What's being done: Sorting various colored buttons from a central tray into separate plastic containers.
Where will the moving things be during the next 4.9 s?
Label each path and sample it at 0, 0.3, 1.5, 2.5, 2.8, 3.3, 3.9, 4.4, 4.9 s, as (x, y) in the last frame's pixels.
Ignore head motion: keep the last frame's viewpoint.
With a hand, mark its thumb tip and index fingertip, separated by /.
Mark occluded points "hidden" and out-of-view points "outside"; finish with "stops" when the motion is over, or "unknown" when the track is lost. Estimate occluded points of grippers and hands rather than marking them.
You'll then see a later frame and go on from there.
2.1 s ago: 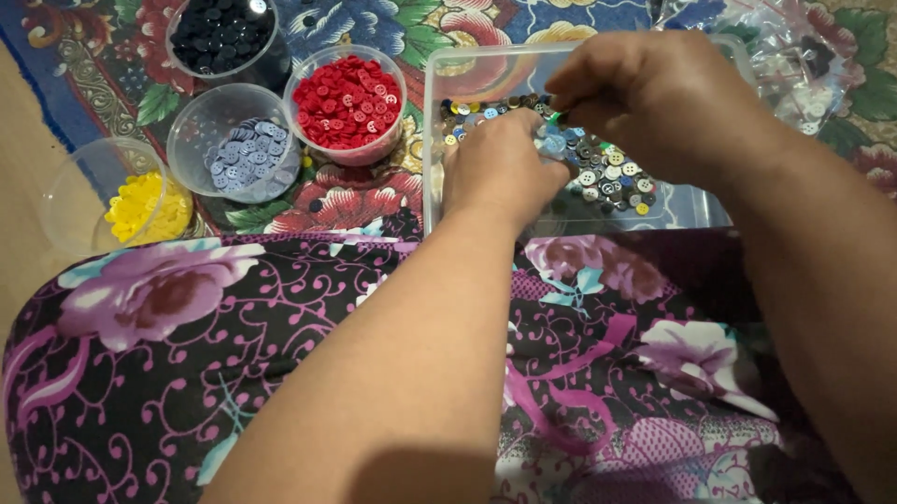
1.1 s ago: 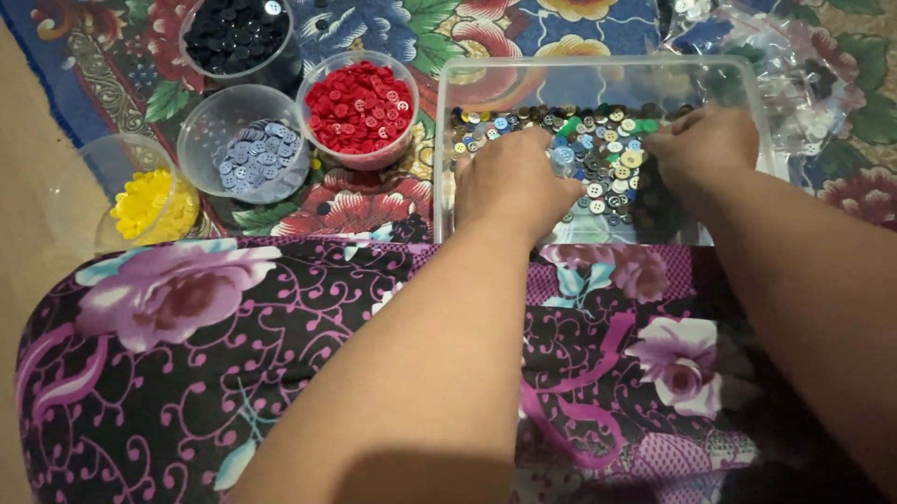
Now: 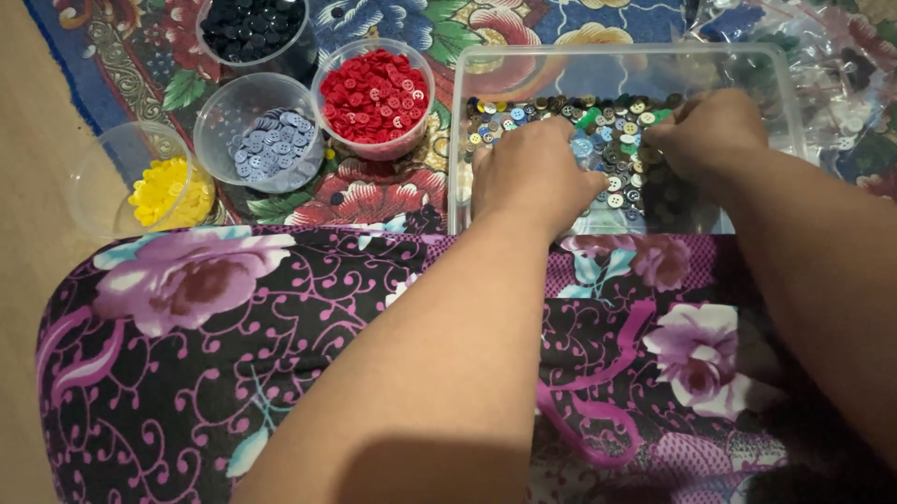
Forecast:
left hand: (593, 181)/(567, 155) (592, 183)/(569, 149) (576, 182)/(555, 148) (580, 183)/(557, 142) (578, 182)/(556, 151) (575, 185)/(556, 158) (542, 171)/(539, 169) (542, 183)/(538, 177) (568, 182)/(551, 155)
right hand: (656, 140)/(671, 145) (653, 136)/(659, 132) (633, 155)/(631, 144) (635, 139)/(637, 128) (615, 170)/(610, 155) (593, 134)/(590, 139) (589, 190)/(587, 173) (596, 174)/(599, 158) (601, 121)/(596, 123)

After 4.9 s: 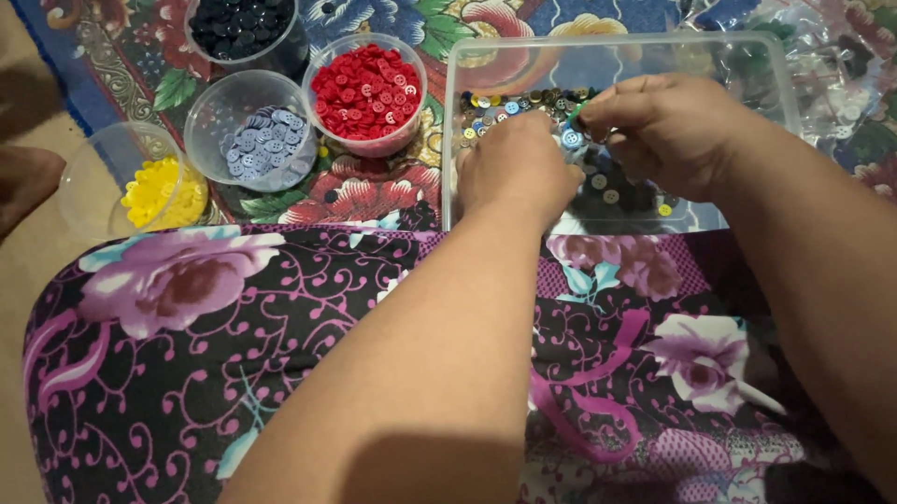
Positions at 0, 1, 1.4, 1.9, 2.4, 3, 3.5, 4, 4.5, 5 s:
left hand: (563, 176)/(546, 149) (547, 170)/(534, 160) (544, 178)/(537, 159) (534, 176)/(530, 167) (541, 181)/(526, 176) (543, 176)/(530, 161) (535, 177)/(535, 162) (533, 182)/(536, 166) (538, 183)/(539, 167) (542, 183)/(540, 169)
right hand: (596, 114)/(591, 116) (581, 162)/(585, 154) (562, 133)/(562, 140) (567, 147)/(541, 135) (561, 152)/(559, 145) (554, 165)/(557, 158) (594, 130)/(572, 84) (605, 132)/(589, 111) (601, 108)/(602, 116) (619, 136)/(620, 126)

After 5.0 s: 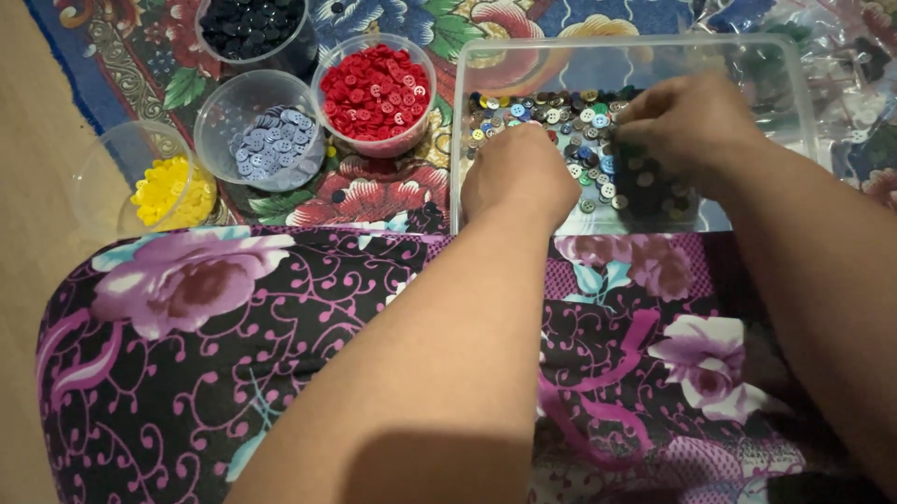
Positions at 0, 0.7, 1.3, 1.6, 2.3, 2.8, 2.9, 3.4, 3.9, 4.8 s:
right hand: (626, 138)/(627, 127) (611, 122)/(607, 126) (594, 101)/(592, 111) (591, 150)/(589, 126) (592, 113)/(595, 122) (599, 131)/(599, 122) (592, 161)/(592, 136) (585, 131)/(587, 130) (652, 133)/(653, 120) (641, 145)/(596, 141)

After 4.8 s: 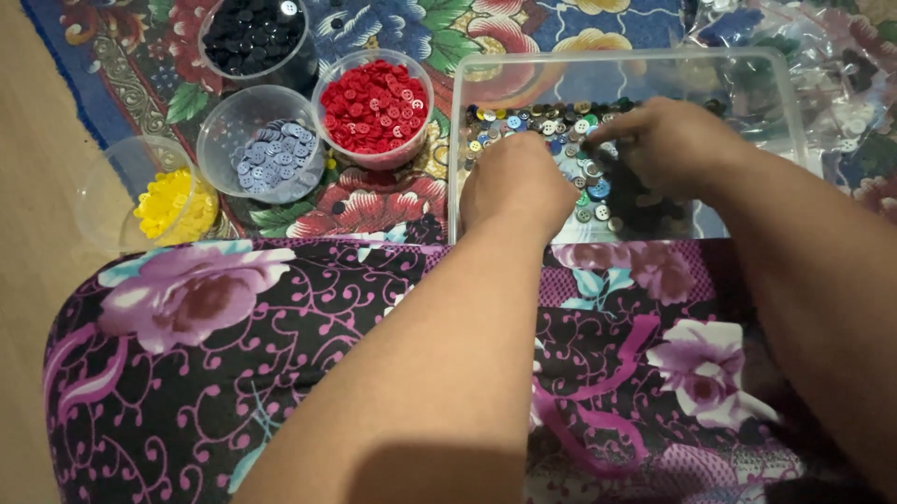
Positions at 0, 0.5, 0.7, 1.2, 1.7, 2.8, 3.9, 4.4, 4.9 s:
left hand: (548, 193)/(541, 181) (548, 193)/(538, 181) (549, 192)/(532, 174) (551, 195)/(538, 182) (546, 196)/(539, 182) (517, 156)/(522, 164) (525, 178)/(521, 169) (527, 176)/(527, 163) (530, 185)/(532, 172)
right hand: (635, 152)/(591, 148) (603, 186)/(602, 179) (610, 187)/(624, 185) (647, 148)/(628, 150) (681, 123)/(643, 112) (573, 242)/(565, 213) (582, 184)/(572, 175) (656, 154)/(648, 143) (614, 171)/(628, 161)

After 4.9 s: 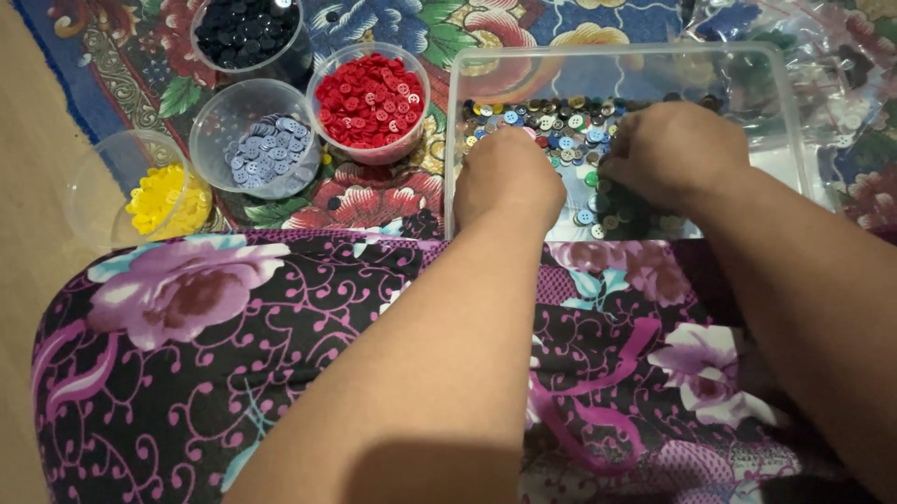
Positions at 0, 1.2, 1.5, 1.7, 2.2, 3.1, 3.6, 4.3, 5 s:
small dark button: hidden hidden (580, 136) (574, 113) (559, 113) hidden hidden hidden hidden
left hand: (529, 181)/(531, 169) (529, 190)/(532, 177) (529, 192)/(530, 179) (527, 172)/(526, 169) (543, 167)/(536, 148) (523, 185)/(519, 177) (529, 173)/(524, 179) (566, 187)/(546, 191) (586, 271)/(585, 244)
right hand: (613, 169)/(627, 159) (584, 124)/(576, 116) (586, 147)/(591, 140) (585, 117)/(590, 126) (575, 109)/(573, 119) (559, 134)/(553, 129) (537, 157)/(553, 161) (575, 194)/(556, 200) (631, 226)/(631, 206)

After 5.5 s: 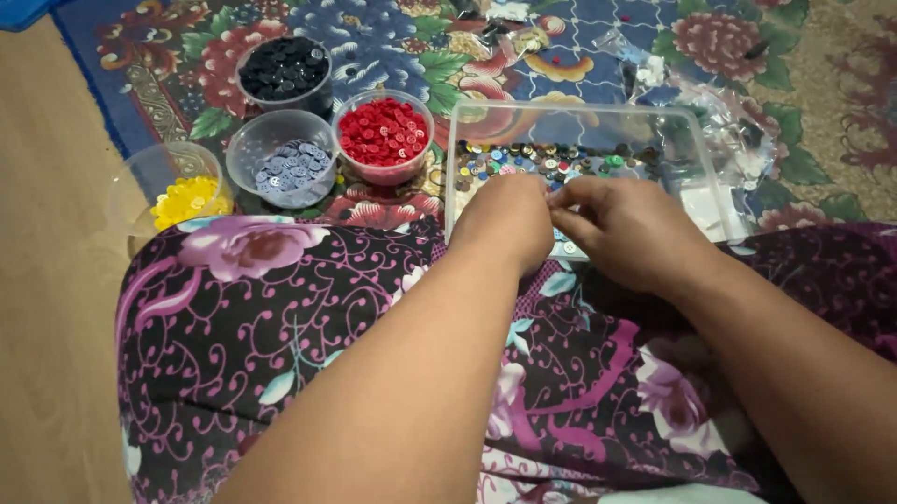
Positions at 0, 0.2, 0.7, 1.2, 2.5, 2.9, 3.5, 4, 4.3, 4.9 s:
left hand: (541, 201)/(540, 213) (548, 210)/(554, 212) (536, 200)/(553, 217) (543, 200)/(555, 189) (570, 209)/(569, 205) (571, 217)/(565, 209) (557, 212)/(553, 193) (550, 219)/(545, 211) (547, 206)/(540, 202) (547, 218)/(545, 210)
right hand: (558, 221)/(557, 220) (557, 208)/(568, 213) (555, 195)/(568, 205) (635, 170)/(641, 168) (626, 221)/(642, 232) (622, 232)/(623, 228) (587, 201)/(591, 206) (560, 200)/(544, 196) (641, 175)/(643, 184) (619, 224)/(625, 219)

